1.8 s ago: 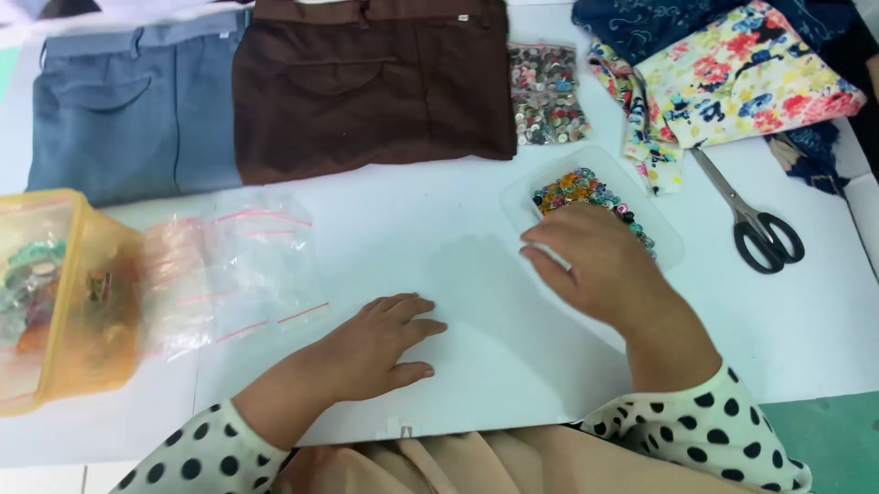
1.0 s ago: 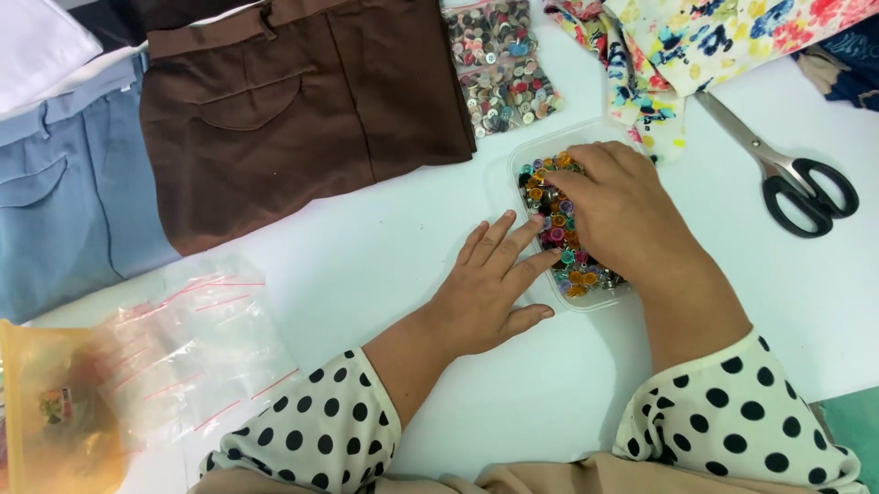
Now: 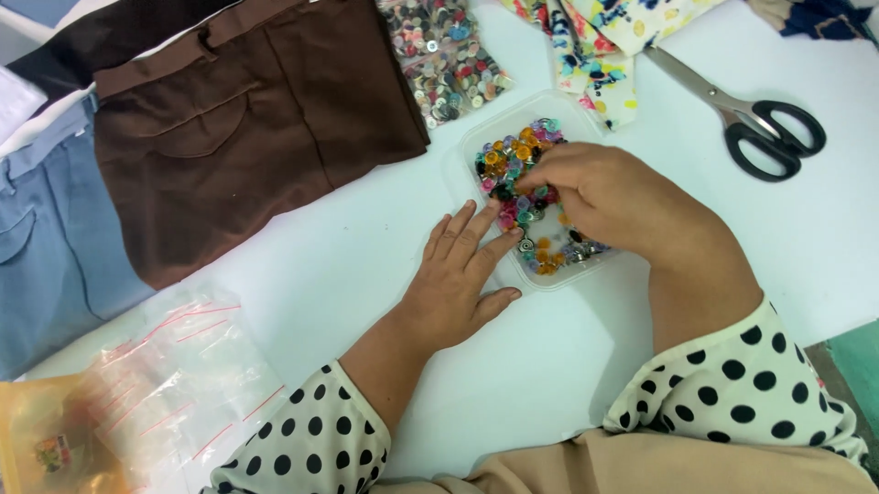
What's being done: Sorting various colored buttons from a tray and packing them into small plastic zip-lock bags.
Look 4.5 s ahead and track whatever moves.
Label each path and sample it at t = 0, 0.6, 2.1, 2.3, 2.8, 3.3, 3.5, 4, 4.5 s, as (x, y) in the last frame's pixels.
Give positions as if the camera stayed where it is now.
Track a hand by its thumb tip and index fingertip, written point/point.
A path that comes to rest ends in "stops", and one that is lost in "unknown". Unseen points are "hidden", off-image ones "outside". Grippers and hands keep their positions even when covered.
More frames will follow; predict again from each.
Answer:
silver dark-rimmed button: hidden hidden hidden hidden hidden hidden (508, 250) (498, 265) (492, 271)
left hand: (516, 289)/(517, 234) (512, 289)/(515, 234) (511, 287)/(513, 230) (511, 286)/(513, 230) (511, 287)/(513, 229) (506, 279)/(513, 234) (507, 272)/(506, 240) (500, 263)/(504, 254) (494, 271)/(499, 264)
right hand: (559, 177)/(520, 181) (553, 191)/(516, 187) (541, 206)/(505, 212) (570, 178)/(535, 182) (571, 230)/(556, 219) (547, 200)/(535, 202) (516, 241)/(505, 238) (544, 204)/(545, 210) (536, 202)/(542, 207)

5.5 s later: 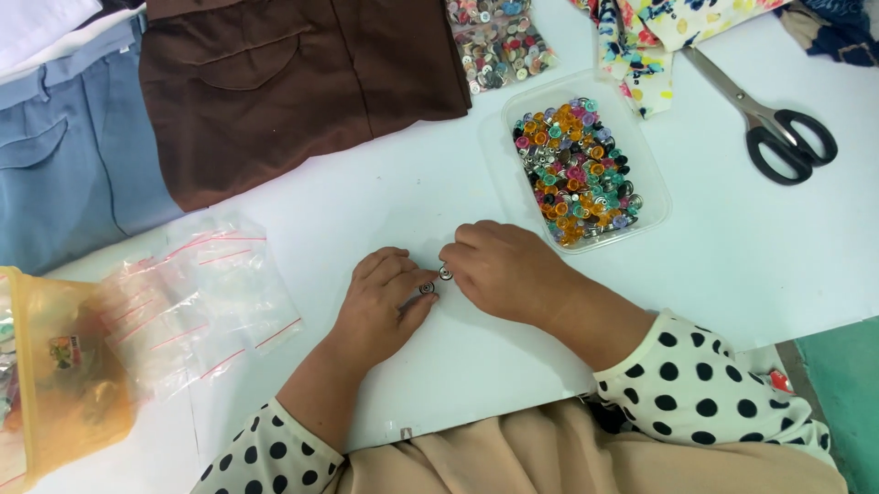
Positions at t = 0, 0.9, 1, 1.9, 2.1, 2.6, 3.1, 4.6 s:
silver dark-rimmed button: hidden hidden hidden (466, 267) (465, 268) (450, 277) stops
left hand: (431, 291)/(433, 275) (569, 201)/(573, 181) (558, 205)/(573, 183) (446, 292)/(442, 258) (436, 292)/(440, 272) (422, 301)/(429, 272) (426, 292)/(430, 264) (544, 129)/(552, 143)
right hand: (456, 263)/(459, 265) (598, 179)/(601, 193) (601, 175)/(606, 197) (468, 260)/(463, 255) (461, 269)/(459, 260) (462, 278)/(453, 267) (570, 163)/(566, 150) (593, 114)/(589, 117)

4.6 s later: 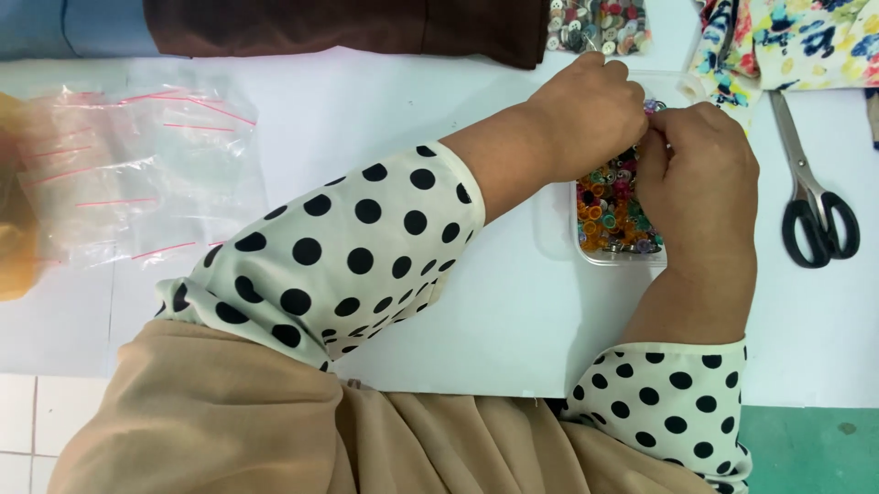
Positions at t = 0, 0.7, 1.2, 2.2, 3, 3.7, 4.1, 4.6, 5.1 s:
left hand: (594, 126)/(596, 144) (595, 113)/(611, 128) (397, 222)/(393, 220) (410, 264)/(399, 241) (413, 255)/(407, 226) (577, 199)/(596, 172) (572, 114)/(575, 126) (578, 132)/(581, 137) (411, 186)/(404, 189)
right hand: (660, 132)/(652, 133) (676, 114)/(668, 111) (435, 222)/(426, 224) (436, 253)/(429, 235) (452, 258)/(447, 239) (618, 175)/(630, 159) (647, 182)/(649, 171) (657, 163)/(660, 173) (463, 225)/(469, 233)

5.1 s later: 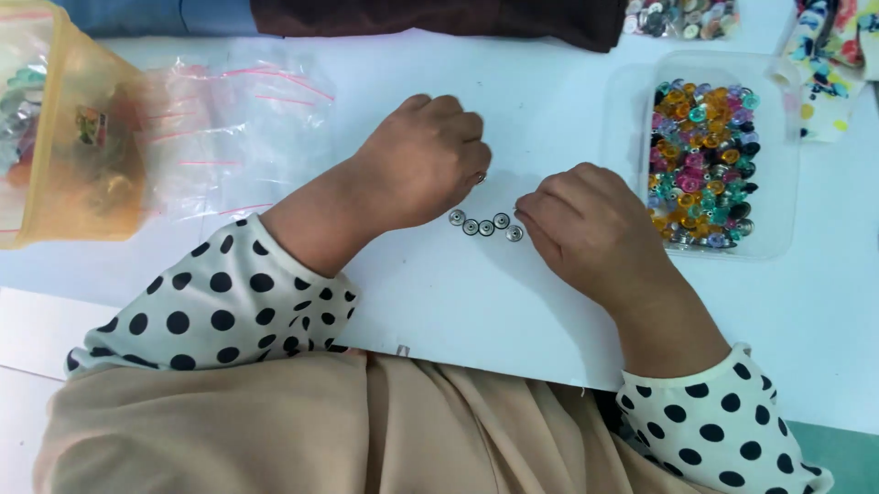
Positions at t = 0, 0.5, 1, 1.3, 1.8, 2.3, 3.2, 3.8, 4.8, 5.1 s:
round silver button: (518, 214) (511, 205) (515, 215) (510, 219) (507, 219) (510, 213) (514, 202) (494, 212) stops
round silver button: (479, 178) hidden hidden hidden hidden hidden (375, 184) (411, 175) stops
left hand: (471, 163)/(464, 165) (431, 181)/(452, 187) (448, 229)/(464, 198) (447, 238)/(464, 203) (465, 250)/(470, 225) (457, 234)/(459, 207) (432, 196)/(445, 188) (430, 192)/(443, 182) (636, 179)/(651, 175) (646, 158)/(655, 174)
right hand: (522, 201)/(527, 210) (502, 200)/(503, 194) (500, 230)/(488, 180) (496, 241)/(479, 191) (486, 234)/(472, 202) (492, 233)/(473, 205) (510, 195)/(490, 176) (696, 139)/(676, 127) (762, 187)/(747, 183) (748, 158)/(762, 185)

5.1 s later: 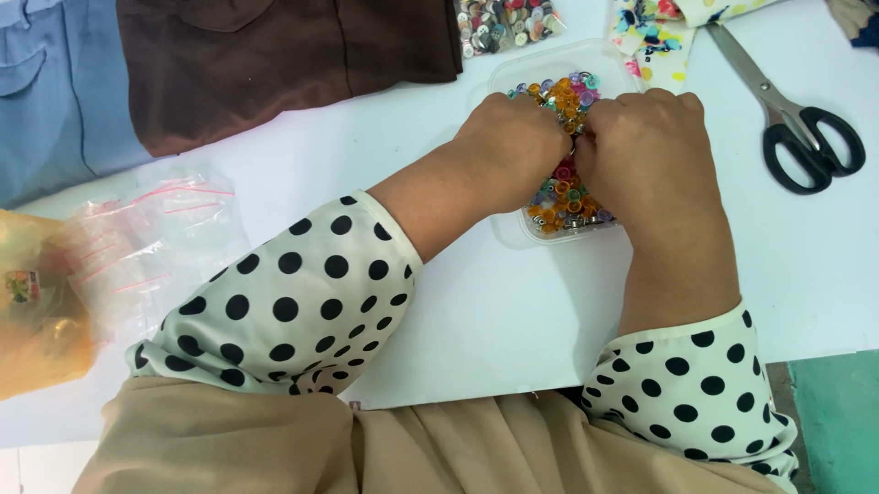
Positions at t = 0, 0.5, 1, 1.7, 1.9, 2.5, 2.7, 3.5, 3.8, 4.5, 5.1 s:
silver dark-rimmed button: hidden hidden (496, 183) (324, 226) (359, 238) (361, 252) (364, 252) (376, 252) stops
round silver button: hidden hidden hidden (546, 123) (419, 210) (393, 240) hidden hidden hidden hidden (404, 243)
left hand: (516, 163)/(529, 174) (505, 162)/(498, 160) (488, 190)/(497, 185) (331, 231)/(327, 219) (360, 237)/(364, 231) (362, 263)/(368, 245) (366, 283)/(361, 247) (367, 249)/(370, 241) (368, 243)/(370, 235) (384, 280)/(372, 247) (351, 282)/(349, 244)
right hand: (598, 137)/(616, 158) (586, 131)/(571, 119) (586, 137)/(573, 129) (542, 118)/(548, 112) (408, 202)/(412, 203) (388, 239)/(370, 235) (389, 265)/(362, 240) (394, 266)/(377, 244) (396, 260)/(385, 244) (396, 271)/(383, 241) (399, 264)/(371, 234)

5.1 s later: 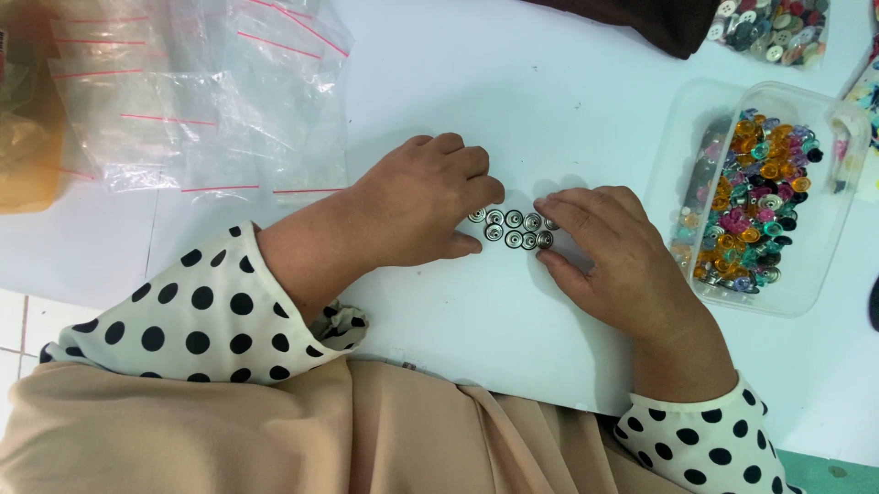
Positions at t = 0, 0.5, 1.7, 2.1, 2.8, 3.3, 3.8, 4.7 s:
left hand: (469, 239)/(485, 194) (470, 239)/(483, 195) (505, 242)/(500, 205) (496, 244)/(494, 205) (486, 242)/(491, 200) (484, 243)/(502, 196) (483, 249)/(505, 204) (463, 263)/(490, 211)
right hand: (542, 247)/(537, 204) (545, 243)/(532, 209) (546, 238)/(539, 206) (550, 243)/(543, 210) (571, 214)/(549, 200) (574, 203)/(549, 196) (578, 199)/(550, 198) (567, 199)/(541, 198)

